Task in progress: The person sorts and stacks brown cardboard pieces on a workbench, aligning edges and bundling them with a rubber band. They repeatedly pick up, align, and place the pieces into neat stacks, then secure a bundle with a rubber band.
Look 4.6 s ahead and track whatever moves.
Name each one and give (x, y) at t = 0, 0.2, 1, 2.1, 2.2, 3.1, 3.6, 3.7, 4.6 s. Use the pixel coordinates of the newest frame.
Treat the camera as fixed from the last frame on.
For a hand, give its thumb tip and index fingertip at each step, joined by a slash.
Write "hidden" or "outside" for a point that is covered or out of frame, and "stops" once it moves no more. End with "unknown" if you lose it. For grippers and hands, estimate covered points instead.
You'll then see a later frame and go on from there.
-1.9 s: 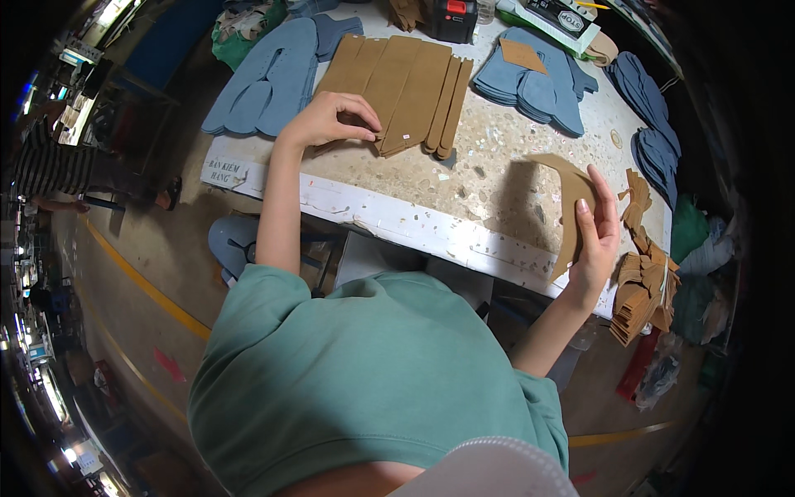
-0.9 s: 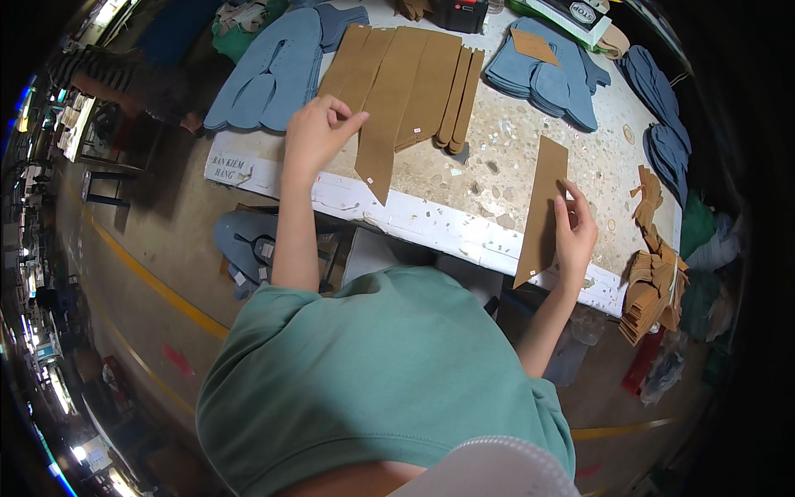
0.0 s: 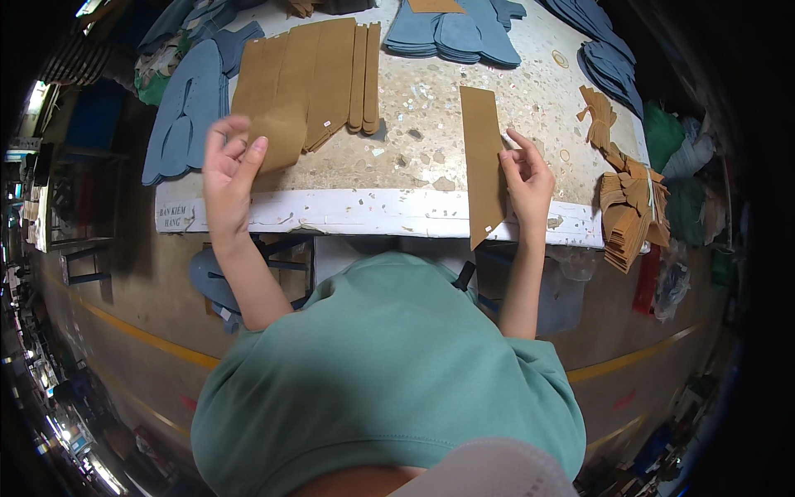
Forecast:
wide brown angled strip: (483, 162) (483, 163) (466, 158) (434, 152) (431, 151) (443, 155) stops
wide brown angled strip: (283, 122) (330, 142) (418, 156) (405, 158) stops
medium brown pointed strip: hidden hidden hidden (246, 100) (245, 102) (292, 192) (529, 200) (543, 189) (506, 157)
medium brown pointed strip: hidden hidden hidden hidden hidden hidden (240, 96) (239, 96) (393, 63)
left hand: (266, 140)/(265, 132) (325, 107)/(333, 78) (399, 176)/(404, 150) (243, 118)/(231, 117) (245, 118)/(232, 117) (274, 137)/(279, 130) (262, 122)/(247, 117) (265, 121)/(250, 115) (360, 51)/(362, 12)
right hand: (503, 153)/(508, 133) (503, 152)/(506, 133) (484, 162)/(486, 137) (437, 159)/(435, 138) (437, 159)/(435, 138) (384, 174)/(369, 142) (579, 206)/(567, 174) (588, 205)/(578, 173) (524, 189)/(522, 163)

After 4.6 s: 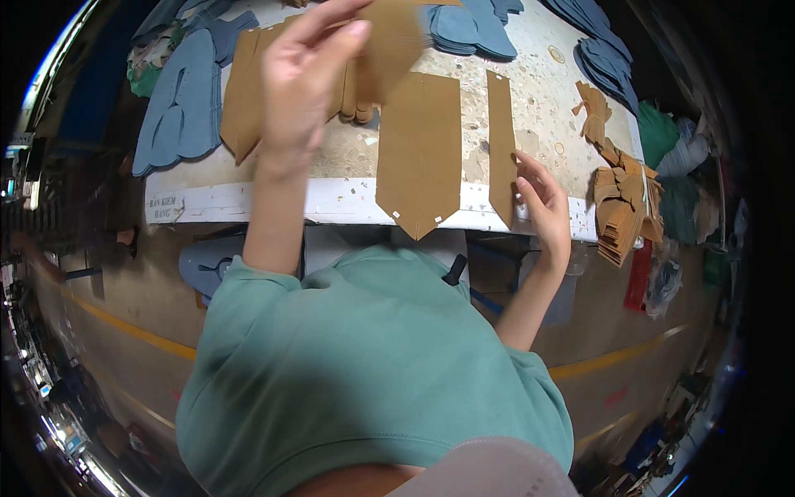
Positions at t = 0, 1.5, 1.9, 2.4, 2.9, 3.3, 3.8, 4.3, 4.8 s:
medium brown pointed strip: (502, 147) (510, 163) stops
medium brown pointed strip: (390, 47) (470, 145) (474, 158) stops
thin brown strip: (365, 66) (365, 66) (365, 66) (367, 59) (381, 38) (415, 151) (412, 163) (414, 164) (410, 132)
thin brown strip: (351, 66) (351, 66) (351, 66) (352, 60) (361, 57) (394, 145) (397, 167) (397, 167) (393, 137)
left hand: (356, 37)/outside (462, 233)/(467, 190) (355, 115)/(349, 101) (351, 107)/(346, 100) (361, 89)/(360, 86) (392, 208)/(394, 201) (372, 87)/(364, 81) (388, 112)/(386, 100) (402, 68)/(400, 57)
right hand: (518, 182)/(516, 155) (519, 147)/(521, 132) (408, 100)/(405, 91) (373, 100)/(376, 94) (419, 59)/(417, 55) (441, 204)/(439, 200) (462, 90)/(456, 84) (415, 112)/(421, 101) (420, 74)/(417, 65)

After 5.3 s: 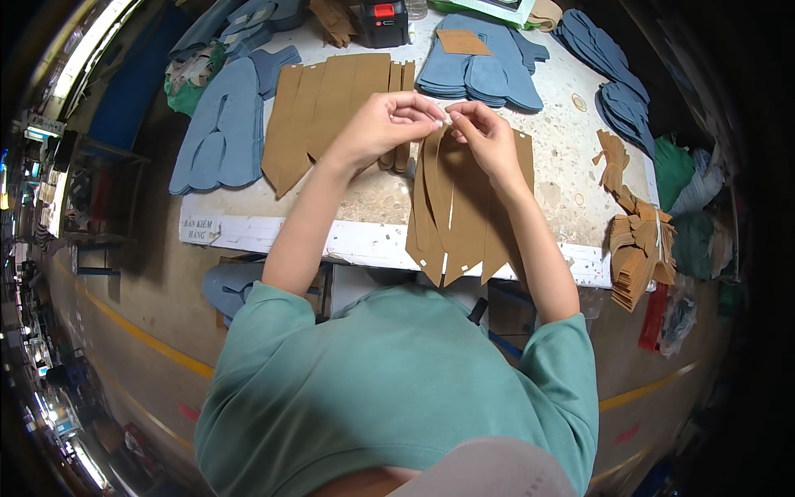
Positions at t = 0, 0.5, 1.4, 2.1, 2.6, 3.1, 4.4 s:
medium brown pointed strip: (524, 174) (524, 174) (524, 174) (524, 174) (520, 201) (500, 199) (527, 200)
medium brown pointed strip: (497, 214) (497, 214) (497, 214) (497, 214) (497, 214) (497, 214) (529, 207)
thin brown strip: (432, 184) (435, 161) (575, 170) (559, 206) stops
thin brown strip: (422, 189) (431, 165) (574, 174) (558, 208) stops
left hand: (435, 129)/(439, 120) (433, 109)/(425, 86) (563, 215)/(565, 237) (546, 155)/(545, 157) (516, 144)/(513, 128) (493, 129)/(493, 118) (563, 141)/(560, 136)
right hand: (448, 119)/(445, 113) (452, 101)/(449, 97) (585, 112)/(581, 113) (573, 191)/(573, 190) (512, 256)/(528, 239) (497, 255)/(499, 250) (546, 186)/(550, 157)

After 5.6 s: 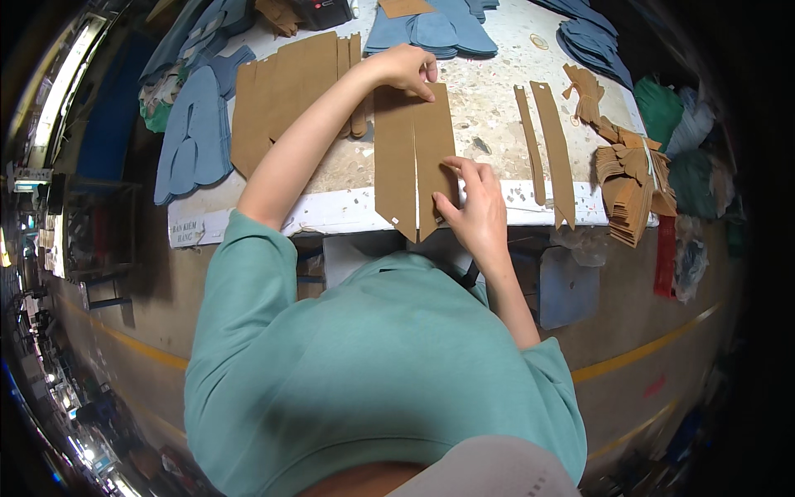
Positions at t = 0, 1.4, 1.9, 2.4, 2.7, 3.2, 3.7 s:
wide brown angled strip: (432, 155) (385, 148) (486, 133) (433, 120) stops
wide brown angled strip: (395, 162) (384, 153) (487, 137) (428, 121) stops
wide brown angled strip: (319, 68) (319, 68) (319, 68) (319, 68) (312, 89) (304, 95) (324, 167)
left hand: (430, 97)/(427, 80) (374, 191)/(367, 156) (396, 199)/(402, 182) (307, 141)/(304, 133) (323, 140)/(303, 135) (309, 149)/(295, 158) (306, 191)/(303, 184)
right hand: (447, 190)/(453, 156) (403, 164)/(411, 126) (510, 149)/(509, 121) (468, 142)/(468, 120) (421, 171)/(418, 152) (387, 183)/(381, 165) (357, 182)/(341, 143)

